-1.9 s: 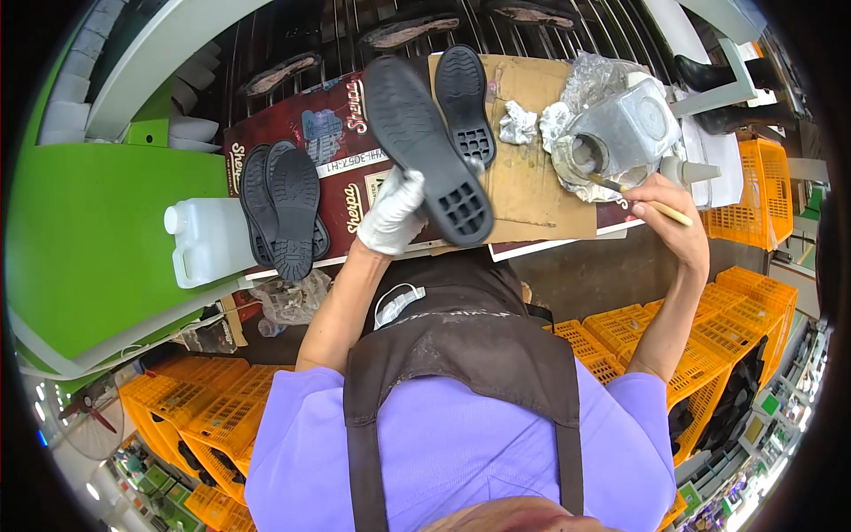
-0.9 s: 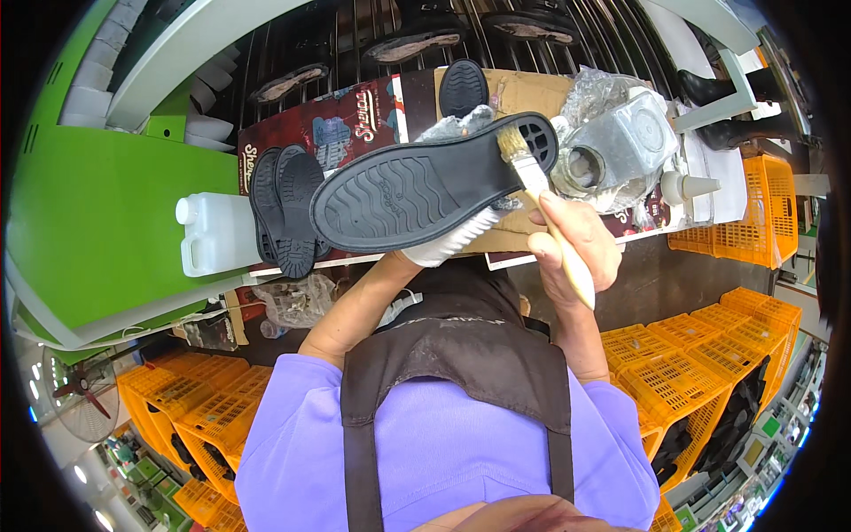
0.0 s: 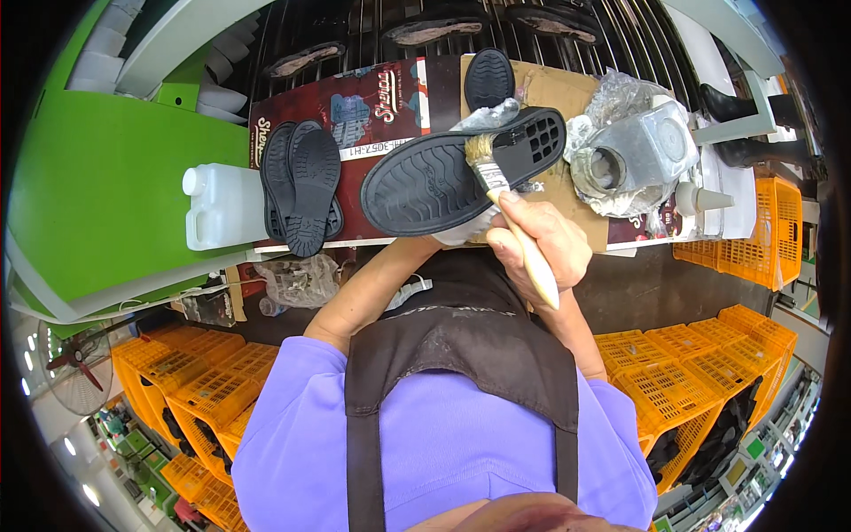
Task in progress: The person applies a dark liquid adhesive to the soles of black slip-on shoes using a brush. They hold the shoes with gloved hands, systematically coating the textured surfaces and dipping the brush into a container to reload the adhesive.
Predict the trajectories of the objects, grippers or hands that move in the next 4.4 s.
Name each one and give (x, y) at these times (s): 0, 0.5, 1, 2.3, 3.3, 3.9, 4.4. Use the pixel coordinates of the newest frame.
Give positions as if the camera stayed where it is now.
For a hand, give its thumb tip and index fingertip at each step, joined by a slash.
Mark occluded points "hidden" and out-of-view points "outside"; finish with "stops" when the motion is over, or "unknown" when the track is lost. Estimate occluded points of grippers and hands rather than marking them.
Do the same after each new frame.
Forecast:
wooden-handled brush: (509, 215) (499, 220) (486, 221) (533, 159) (504, 217) (505, 239) (496, 249)
black rubber shoe sole: (460, 173) (475, 180) (487, 182) (490, 204) (460, 169) (460, 175) (477, 222)
left hand: (487, 177)/(488, 133) (483, 203)/(487, 185) (494, 230)/(491, 225) (480, 241)/(499, 214) (413, 163)/(468, 165) (427, 150)/(470, 148) (463, 192)/(494, 204)
right hand: (480, 231)/(507, 195) (469, 239)/(493, 202) (468, 239)/(480, 203) (523, 164)/(518, 151) (494, 229)/(492, 209) (498, 255)/(491, 232) (505, 273)/(490, 245)

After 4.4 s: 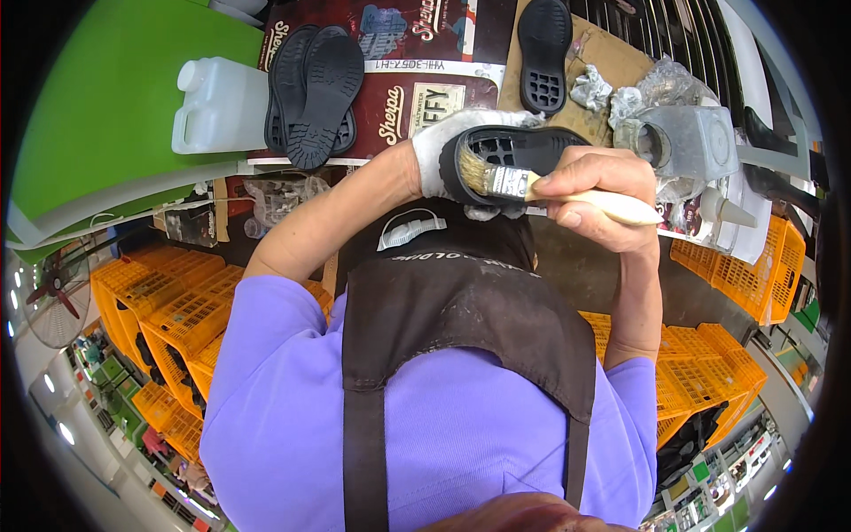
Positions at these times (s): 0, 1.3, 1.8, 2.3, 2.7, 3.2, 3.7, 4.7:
wooden-handled brush: (552, 192) (664, 160) (583, 163) (542, 162) (545, 143) (551, 114) (582, 137) (550, 175)
black rubber shoe sole: (519, 160) (479, 73) (479, 115) (498, 134) (498, 160) (522, 170) (512, 134) (492, 113)
left hand: (509, 124)/(542, 144) (507, 72)/(527, 70) (544, 147)/(546, 129) (527, 187)/(528, 176) (547, 204)/(556, 178) (533, 232)/(557, 198) (520, 181)/(541, 155) (445, 95)/(499, 113)
right hand: (559, 221)/(542, 185) (689, 177)/(660, 151) (562, 161)/(577, 142) (519, 156)/(525, 142) (525, 143)/(519, 134) (539, 115)/(530, 123) (584, 141)/(571, 144) (544, 166)/(538, 151)

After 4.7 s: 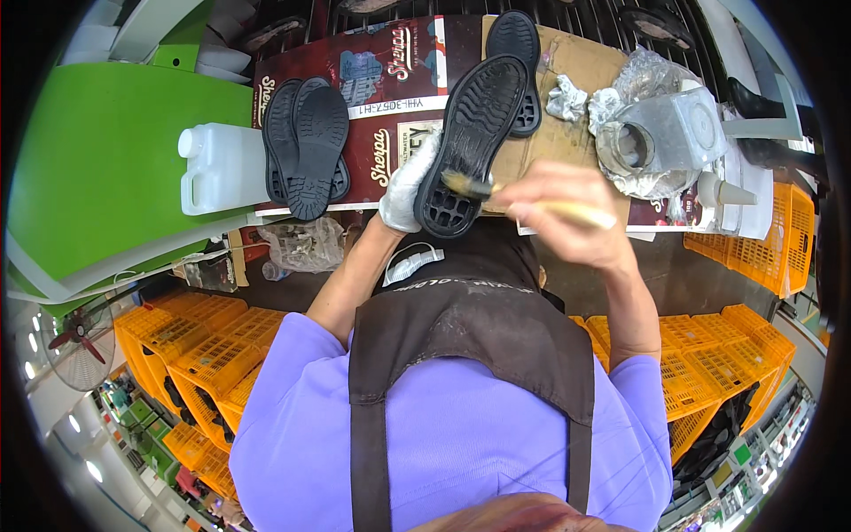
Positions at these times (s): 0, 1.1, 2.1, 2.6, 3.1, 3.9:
wooden-handled brush: (525, 201) (557, 180) (570, 165) (563, 193) (532, 221) (586, 171)
black rubber shoe sole: (471, 144) (422, 100) (430, 214) (439, 192) (444, 186) (388, 179)
left hand: (423, 134)/(477, 142) (456, 142)/(464, 105) (457, 149)/(464, 122) (449, 135)/(468, 117) (451, 128)/(466, 109) (374, 97)/(428, 74)
right hand: (518, 193)/(510, 180) (548, 188)/(535, 179) (535, 153)/(540, 159) (547, 178)/(539, 192) (494, 218)/(499, 219) (630, 148)/(591, 161)

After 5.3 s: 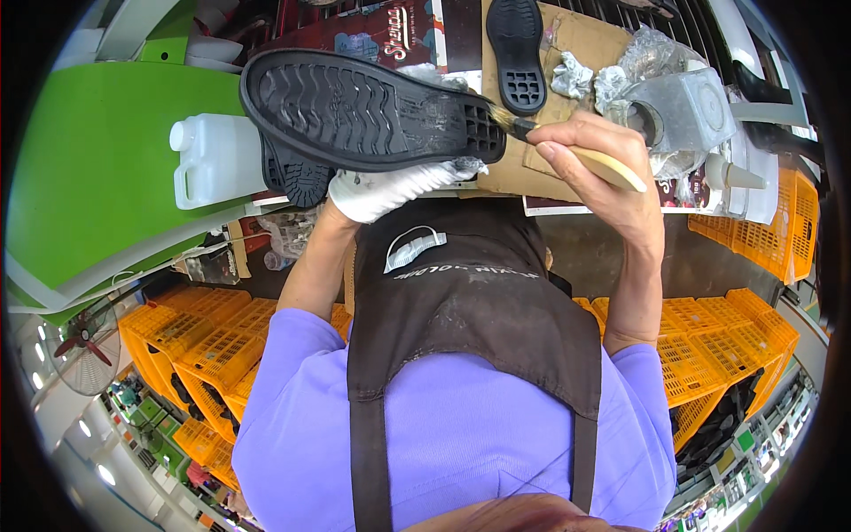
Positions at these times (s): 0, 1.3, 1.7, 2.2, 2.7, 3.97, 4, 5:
wooden-handled brush: (564, 148) (621, 135) (660, 166) (662, 195) (619, 163) (686, 159) stops
black rubber shoe sole: (372, 117) (460, 101) (524, 54) hidden hidden hidden hidden hidden
black rubber shoe sole: (303, 184) (303, 184) (303, 184) (303, 184) (319, 109) (325, 111) (324, 103) (484, 98)
left hand: (463, 165)/(463, 112) (417, 95)/(470, 95) (450, 49)/(536, 57) unknown
right hand: (544, 150)/(544, 137) (661, 121)/(630, 123) (692, 162)/(669, 160) (691, 194)/(666, 190) (640, 152)/(608, 154) (684, 151)/(678, 147) (683, 147)/(678, 144) (676, 144)/(668, 150)

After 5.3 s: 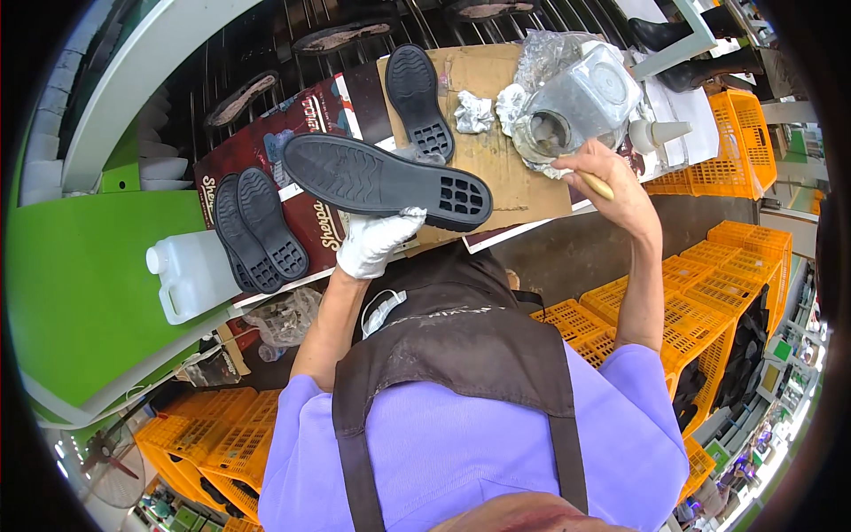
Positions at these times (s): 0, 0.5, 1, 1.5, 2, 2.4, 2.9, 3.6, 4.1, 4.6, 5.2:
wooden-handled brush: (580, 173) (606, 157) (549, 191) (510, 189) (471, 208) (448, 226) (444, 228) (462, 192) (461, 174) (471, 193) (504, 139)
black rubber shoe sole: (386, 181) (375, 162) (397, 173) (403, 184) (407, 185) (424, 183) (440, 185) (453, 220) (459, 220) (451, 221) (402, 191)
left hand: (421, 209)/(408, 161) (433, 176)/(414, 132) (477, 174)/(426, 105) (478, 187)/(455, 132) (474, 191)/(439, 139) (472, 215)/(458, 186) (483, 232)/(477, 225) (499, 250)/(508, 213) (499, 271)/(509, 236) (487, 278)/(503, 235) (364, 187)/(423, 177)
right hand: (571, 178)/(563, 164) (609, 151)/(599, 147) (553, 239)/(550, 177) (495, 224)/(503, 166) (460, 246)/(461, 181) (442, 265)/(437, 198) (428, 253)/(426, 212) (457, 210)/(444, 190) (452, 186)/(438, 176) (465, 208)/(453, 198) (507, 126)/(489, 128)

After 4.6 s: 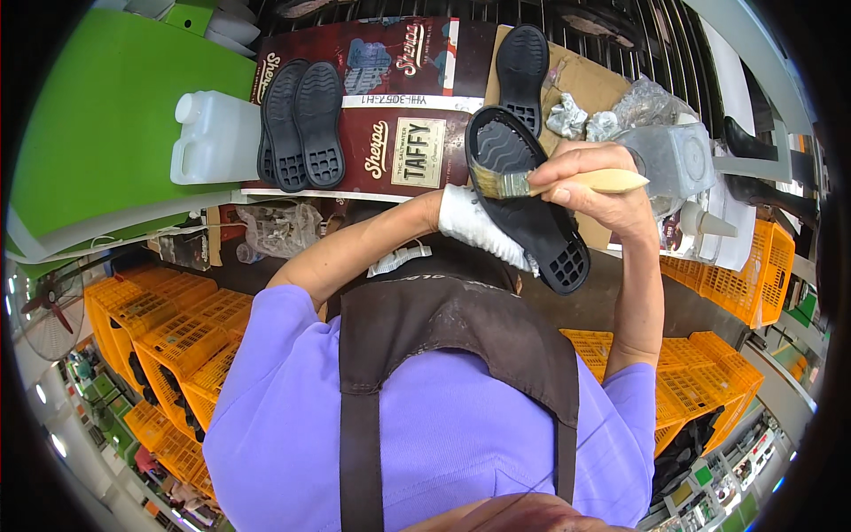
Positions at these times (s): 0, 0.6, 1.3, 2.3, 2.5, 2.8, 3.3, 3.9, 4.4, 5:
wooden-handled brush: (558, 184) (604, 153) (548, 168) (525, 208) (525, 208) (545, 222) (577, 159) (581, 160) (574, 152) (566, 159)
black rubber shoe sole: (524, 199) (489, 149) (493, 151) (496, 193) (502, 219) (496, 219) (489, 156) (481, 173) (479, 156) (476, 167)
left hand: (523, 269)/(552, 237) (445, 128)/(503, 148) (439, 117)/(503, 139) (494, 139)/(523, 186) (501, 175)/(524, 194) (494, 174)/(519, 185) (454, 125)/(501, 139) (456, 139)/(496, 147) (448, 135)/(489, 147) (450, 141)/(489, 152)
right hand: (548, 193)/(538, 179) (614, 144)/(594, 137) (539, 158)/(527, 152) (516, 224)/(502, 208) (523, 236)/(505, 220) (547, 247)/(532, 234) (565, 169)/(560, 152) (572, 164)/(568, 149) (554, 164)/(547, 150) (554, 167)/(546, 147)

